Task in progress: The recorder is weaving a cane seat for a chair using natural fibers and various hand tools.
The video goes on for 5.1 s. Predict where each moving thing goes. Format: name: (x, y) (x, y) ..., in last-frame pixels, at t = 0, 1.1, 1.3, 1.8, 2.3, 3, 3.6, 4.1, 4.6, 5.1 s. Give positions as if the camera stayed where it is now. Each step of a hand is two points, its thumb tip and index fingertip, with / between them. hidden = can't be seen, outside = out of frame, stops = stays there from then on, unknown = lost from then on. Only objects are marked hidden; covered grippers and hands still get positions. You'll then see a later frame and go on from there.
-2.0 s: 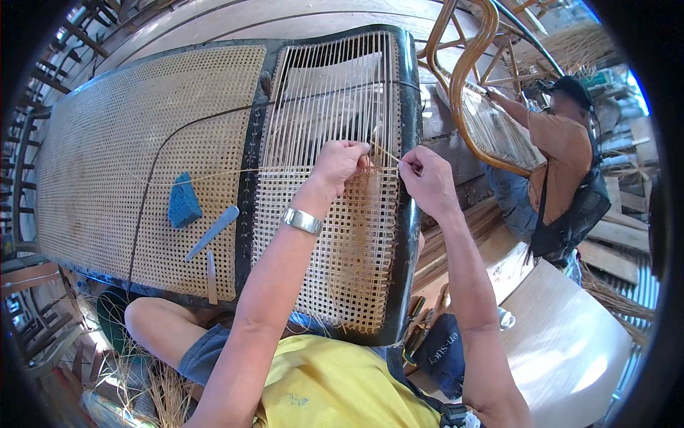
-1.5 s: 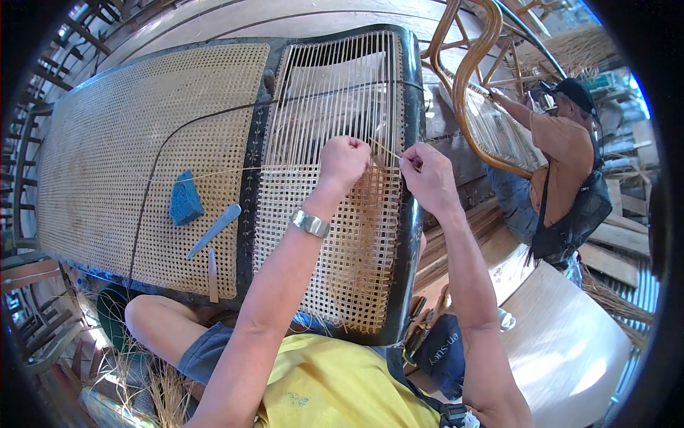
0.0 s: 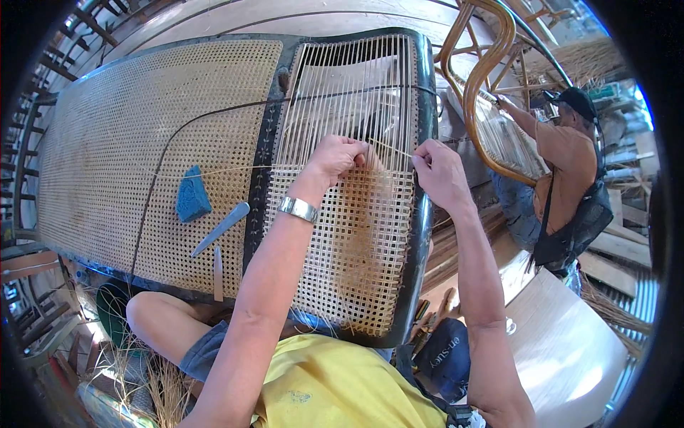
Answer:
long thin cane strand: (391, 149) (388, 146) (385, 144) (358, 157) (347, 97) (399, 165) (369, 144) (377, 149) stops
left hand: (366, 147)/(366, 155) (351, 132)/(360, 137) (358, 137)/(362, 143) (145, 129)/(150, 132) (258, 22)/(286, 22) (341, 139)/(340, 141) (350, 148)/(349, 149) (358, 152)/(355, 157) stops
right hand: (418, 157)/(422, 155) (412, 149)/(414, 148) (412, 150)/(414, 149) (535, 214)/(538, 213) (417, 113)/(394, 102) (443, 140)/(444, 136) (390, 147)/(390, 145) (391, 150)/(393, 150) stops

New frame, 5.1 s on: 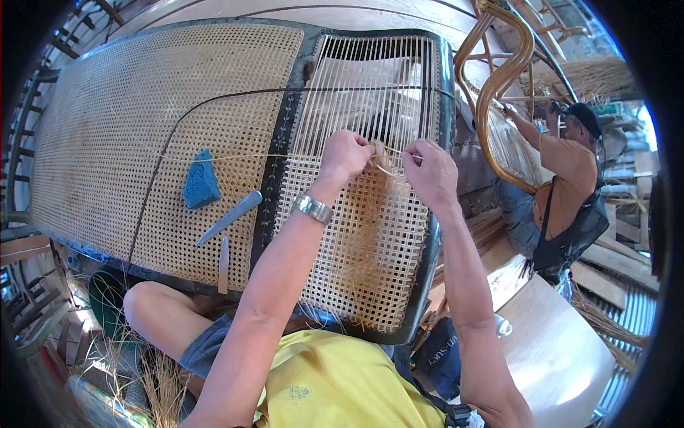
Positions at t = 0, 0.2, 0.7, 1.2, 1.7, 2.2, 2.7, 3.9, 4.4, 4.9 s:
long thin cane strand: (390, 151) (387, 151) (379, 149) (370, 148) (371, 148) (368, 148) (364, 146) (308, 143) (316, 151) (424, 160)
left hand: (372, 150)/(368, 152) (369, 147)/(368, 150) (364, 148)/(361, 150) (353, 144)/(353, 150) (356, 142)/(354, 152) (351, 149)/(352, 157) (345, 143)/(344, 149) (231, 130)/(230, 134) (97, 110)/(76, 106) (318, 159)/(301, 164)
right hand: (408, 153)/(409, 154) (407, 152)/(409, 154) (397, 150)/(400, 152) (389, 152)/(392, 154) (392, 156)/(396, 158) (389, 151)/(391, 154) (388, 147)/(391, 150) (387, 156)/(390, 151) (444, 159)/(458, 154) (555, 250)/(554, 258)

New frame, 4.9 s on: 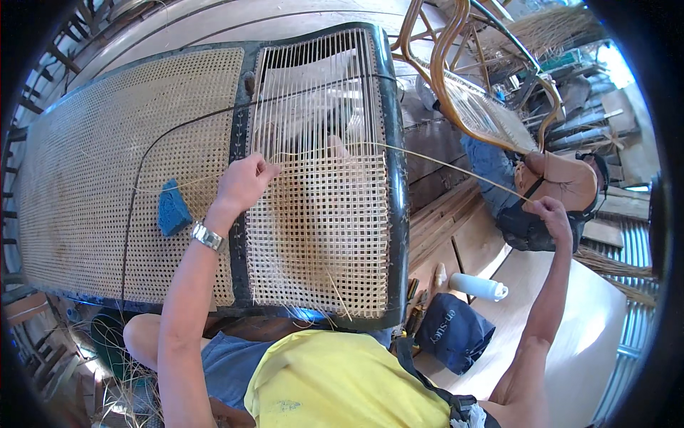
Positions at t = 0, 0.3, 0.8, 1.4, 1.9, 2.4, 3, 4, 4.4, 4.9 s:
long thin cane strand: (374, 144) (373, 151) (268, 160) (270, 162) (297, 158) (296, 157) (317, 157) (315, 158) (332, 166) (344, 204)
left hand: (274, 167)/(260, 176) (225, 168)/(210, 179) (60, 210)/(54, 219) (142, 171)/(134, 150) (262, 165)/(255, 165) (132, 177)/(125, 183) (374, 152)/(368, 138) (366, 150)/(363, 144) (382, 156)/(383, 148) (406, 162)/(409, 150)
right hand: (531, 202)/(532, 210) (509, 177)/(514, 184) (404, 160)/(408, 160) (398, 156)/(405, 154) (388, 154)/(398, 159) (426, 163)/(430, 163) (412, 122)/(408, 119) (398, 134)/(398, 130) (413, 145)/(413, 139) (429, 297)/(436, 289)

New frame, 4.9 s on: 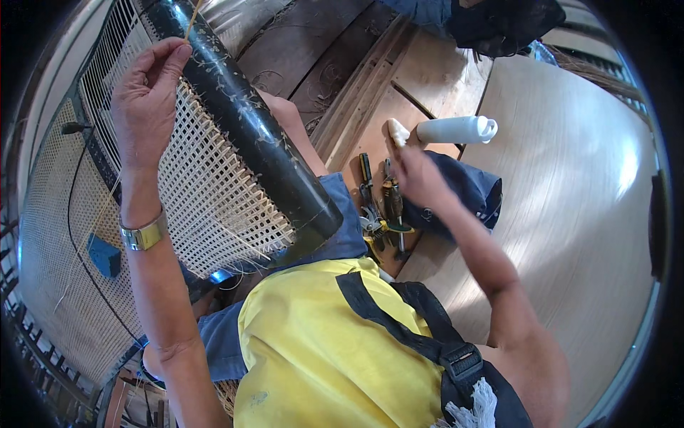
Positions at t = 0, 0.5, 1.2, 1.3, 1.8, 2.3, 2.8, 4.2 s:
long thin cane strand: (115, 186) (108, 190) (126, 131) (123, 132) (127, 129) (80, 132) (74, 184) (101, 110)
scissors with yellow and teal handles: (383, 226) (369, 219) (262, 80) (240, 75) (257, 71) (383, 177) stops
left hand: (179, 61)/(179, 45) (174, 66)/(173, 59) (203, 85)/(207, 83) (202, 85)/(207, 83) (209, 84)/(214, 83) unknown
right hand: (391, 168)/(396, 154) (365, 243)/(375, 204) (252, 95)/(246, 76) (223, 84)/(223, 69) (233, 68)/(237, 76) (376, 191)/(389, 166) (196, 40)/(197, 14) outside

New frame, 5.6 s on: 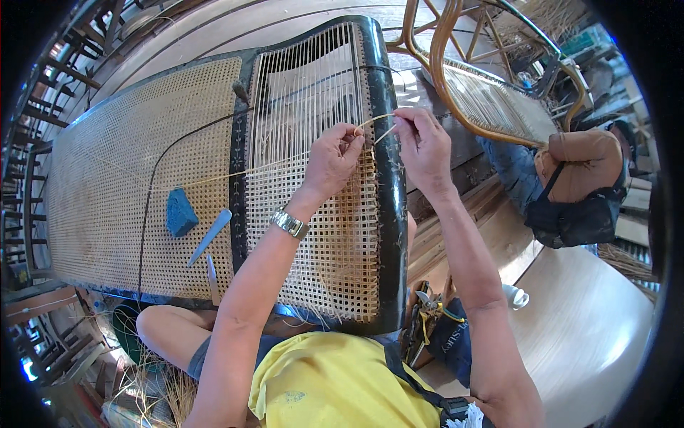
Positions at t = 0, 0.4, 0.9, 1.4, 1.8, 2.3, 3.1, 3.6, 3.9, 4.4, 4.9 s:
long thin cane strand: (297, 157) (295, 157) (306, 151) (311, 147) (321, 143) (307, 145) (322, 135) (354, 115) (360, 113) (374, 113) (394, 108)
left hand: (364, 139)/(362, 135) (361, 141)/(359, 135) (362, 142)/(361, 137) (359, 143)/(359, 135) (360, 144)/(361, 137) (358, 142)/(358, 137) (361, 143)/(361, 137) (359, 144)/(359, 139) (358, 142)/(354, 138) (360, 146)/(356, 138) (355, 153)/(351, 144)
right hand: (400, 120)/(400, 112) (396, 123)/(395, 115) (392, 128)/(390, 119) (384, 137)/(384, 130) (376, 143)/(384, 138) (379, 154)/(374, 146) (372, 150)/(373, 140) (365, 165)/(346, 152) (357, 152)/(343, 142) (351, 149)/(343, 138) (358, 152)/(347, 136)

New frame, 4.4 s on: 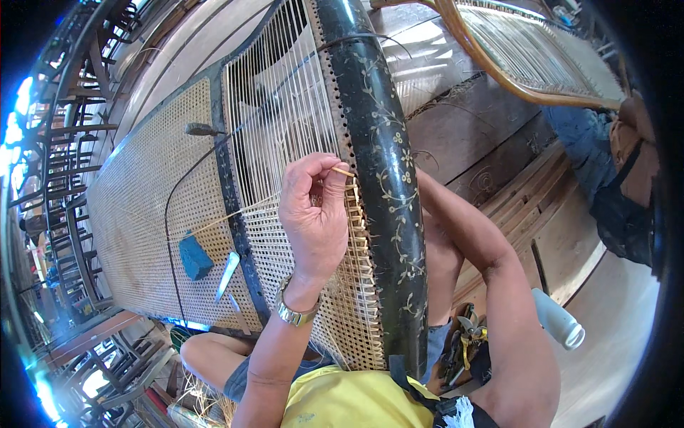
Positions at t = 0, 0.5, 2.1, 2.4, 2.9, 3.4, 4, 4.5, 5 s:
left hand: (346, 172)/(336, 162) (341, 185)/(330, 174) (344, 184)/(331, 174) (342, 184)/(331, 173) (346, 186)/(334, 176) (361, 171)/(352, 156) (350, 178)/(345, 165) (339, 185)/(334, 173) (340, 186)/(334, 174)
right hand: (358, 156)/(346, 142) (361, 164)/(348, 140) (357, 148)/(344, 132) (358, 150)/(345, 134) (357, 149)/(346, 135) (523, 260)/(513, 252) (489, 274)/(473, 257) (358, 164)/(349, 135) (362, 166)/(346, 132)

